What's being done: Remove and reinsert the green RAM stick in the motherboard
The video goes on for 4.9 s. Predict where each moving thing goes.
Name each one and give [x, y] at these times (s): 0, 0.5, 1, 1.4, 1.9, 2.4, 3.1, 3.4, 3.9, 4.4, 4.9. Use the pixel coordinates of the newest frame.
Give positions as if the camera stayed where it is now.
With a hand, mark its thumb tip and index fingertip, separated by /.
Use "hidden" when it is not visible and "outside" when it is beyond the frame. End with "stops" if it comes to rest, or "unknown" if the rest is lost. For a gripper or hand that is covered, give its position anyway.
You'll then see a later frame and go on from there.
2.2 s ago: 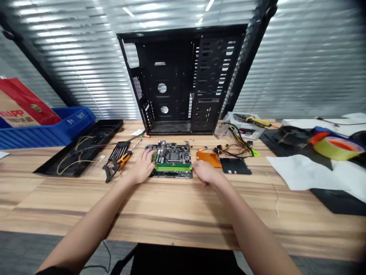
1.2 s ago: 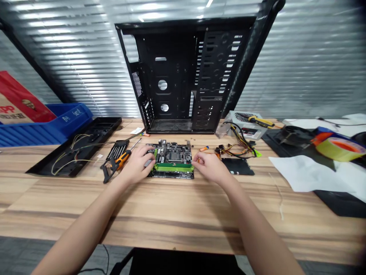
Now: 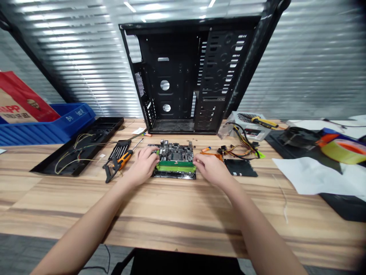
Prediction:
green RAM stick: [176, 163] [174, 162] [170, 159] [171, 162] [189, 151] [187, 165] [175, 157] [175, 159] [176, 160] [176, 163] [176, 163]
left hand: [157, 160]/[159, 161] [153, 156]/[155, 157] [153, 155]/[153, 156] [155, 158]/[156, 160] [171, 182]/[166, 159] [170, 176]/[171, 167] [159, 160]/[160, 153] [161, 162]/[161, 154] [159, 158]/[158, 158] [161, 162]/[160, 163] [159, 160]/[159, 162]
right hand: [196, 162]/[194, 165] [194, 157]/[192, 156] [180, 165]/[175, 154] [184, 163]/[175, 156] [176, 166]/[179, 155] [169, 179]/[174, 156] [193, 155]/[190, 154] [194, 158]/[192, 159] [195, 159]/[193, 161] [194, 162]/[192, 163] [195, 162]/[192, 164]

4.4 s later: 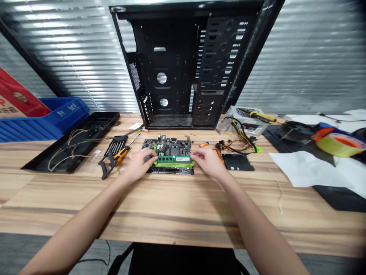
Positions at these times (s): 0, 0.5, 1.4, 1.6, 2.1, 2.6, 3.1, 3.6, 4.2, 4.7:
green RAM stick: [174, 159] [173, 159] [173, 158] [173, 159] [171, 156] [144, 161] [159, 153] [166, 154] [167, 153] [169, 154]
left hand: [158, 157]/[157, 159] [157, 155]/[157, 158] [156, 155]/[156, 157] [156, 156]/[156, 158] [153, 156]/[153, 154] [167, 179]/[166, 156] [157, 156]/[157, 149] [154, 155]/[157, 148] [156, 157]/[158, 149] [159, 158]/[158, 147]
right hand: [192, 157]/[189, 159] [192, 157]/[190, 159] [192, 159]/[190, 160] [192, 159]/[190, 160] [191, 155]/[191, 156] [169, 165]/[168, 164] [188, 147]/[188, 149] [183, 155]/[181, 154] [184, 158]/[181, 150] [186, 158]/[184, 151]

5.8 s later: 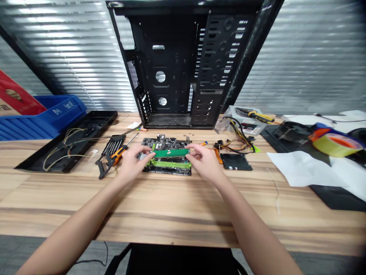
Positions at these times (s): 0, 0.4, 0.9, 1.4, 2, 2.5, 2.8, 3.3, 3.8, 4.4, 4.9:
green RAM stick: [169, 153] [169, 155] [171, 161] stops
left hand: [154, 154]/[152, 152] [154, 154]/[151, 153] [156, 157]/[154, 158] [156, 157]/[155, 158] [157, 156]/[157, 158] [157, 157]/[157, 159] [157, 157]/[157, 159] [157, 157]/[157, 160] [158, 158]/[157, 161] [162, 165]/[168, 157] [187, 176]/[188, 159]
right hand: [188, 156]/[185, 150] [187, 156]/[187, 157] [189, 163]/[189, 165] [190, 162]/[191, 165] [190, 159]/[191, 162] [191, 159]/[190, 162] [191, 159]/[190, 162] [191, 159]/[190, 163] [189, 160]/[189, 163] [188, 160]/[194, 163] [187, 160]/[193, 164]

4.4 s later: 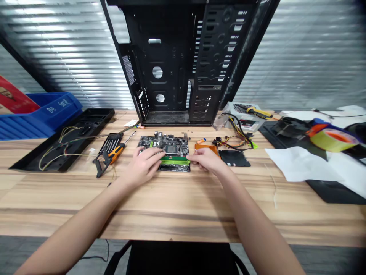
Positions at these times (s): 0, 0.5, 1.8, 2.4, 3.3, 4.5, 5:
left hand: [160, 163]/[166, 155] [186, 174]/[186, 157] [147, 149]/[151, 150] [148, 158]/[150, 159] [149, 159]/[150, 161] [147, 162]/[150, 161] [155, 153]/[150, 157]
right hand: [186, 157]/[193, 161] [185, 157]/[191, 162] [175, 157]/[171, 149] [155, 170]/[154, 153] [151, 174]/[154, 156] stops

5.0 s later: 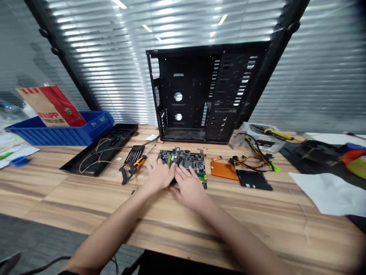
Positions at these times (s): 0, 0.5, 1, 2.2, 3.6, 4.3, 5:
orange SSD: [224, 170] [224, 170] [224, 170] [223, 168] [218, 167] [216, 165] [195, 170]
left hand: [175, 165]/[169, 169] [174, 166]/[171, 172] [167, 160]/[165, 163] [166, 174]/[168, 169] [167, 175]/[169, 169] [168, 175]/[170, 168] [190, 202]/[186, 165]
right hand: [171, 187]/[172, 167] [172, 187]/[171, 168] [189, 171]/[188, 157] [221, 174]/[213, 167] [216, 178]/[220, 163] [213, 173]/[218, 160] [207, 164]/[195, 160]

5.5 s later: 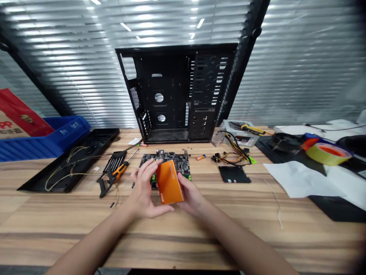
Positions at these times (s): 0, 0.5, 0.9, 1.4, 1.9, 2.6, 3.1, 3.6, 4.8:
orange SSD: [169, 182] [167, 181] [163, 174] [165, 171] [172, 178] [169, 177] stops
left hand: [174, 208]/[159, 166] [170, 198]/[158, 166] [168, 189]/[154, 161] [171, 192]/[151, 158] [166, 192]/[152, 160] [165, 190]/[155, 162] [164, 187]/[155, 163] [161, 184]/[154, 158] [161, 185]/[164, 168]
right hand: [176, 173]/[164, 175] [177, 172]/[170, 172] [170, 177]/[175, 168] [171, 178]/[175, 174] [181, 174]/[182, 172] [177, 179]/[179, 164] [179, 185]/[177, 160] [183, 179]/[178, 161] [179, 184]/[177, 163]

